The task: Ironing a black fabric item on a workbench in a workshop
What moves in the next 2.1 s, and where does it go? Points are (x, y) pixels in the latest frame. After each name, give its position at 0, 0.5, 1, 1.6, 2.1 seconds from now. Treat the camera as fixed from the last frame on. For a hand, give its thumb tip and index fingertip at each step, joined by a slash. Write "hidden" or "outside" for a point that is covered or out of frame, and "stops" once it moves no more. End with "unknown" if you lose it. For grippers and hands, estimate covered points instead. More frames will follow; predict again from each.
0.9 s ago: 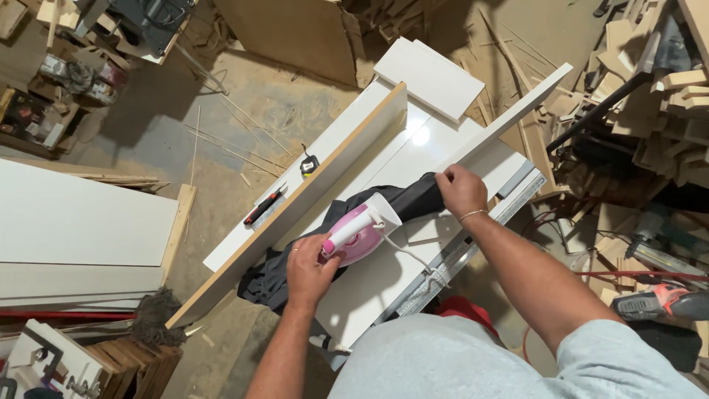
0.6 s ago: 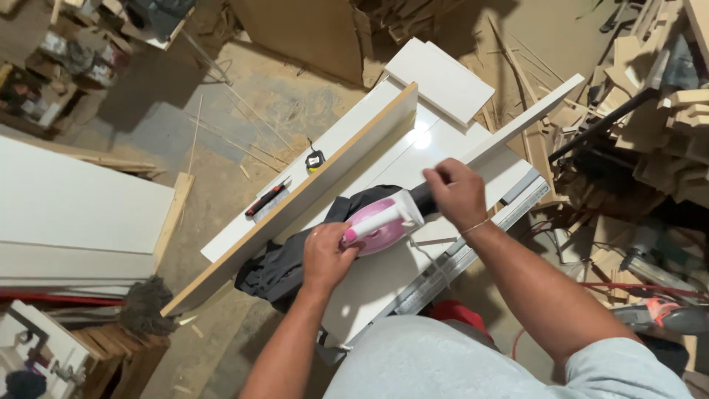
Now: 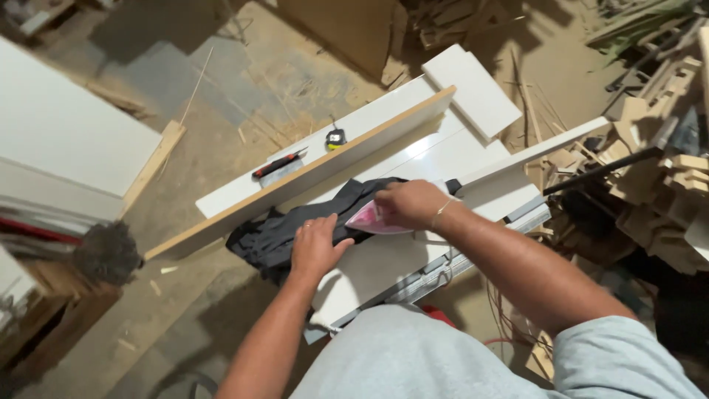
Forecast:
pink and white clothes iron: (393, 212) (426, 197) (416, 200) (382, 216) (298, 246)
black fabric: (327, 219) (325, 226) (317, 228) (310, 230) (295, 229)
left hand: (349, 243)/(336, 218) (336, 253)/(326, 232) (335, 248)/(324, 226) (284, 266)/(280, 254) (278, 270)/(277, 256)
right hand: (385, 223)/(381, 203) (417, 204)/(435, 186) (410, 206)/(430, 191) (376, 220)/(396, 204) (287, 256)/(309, 237)

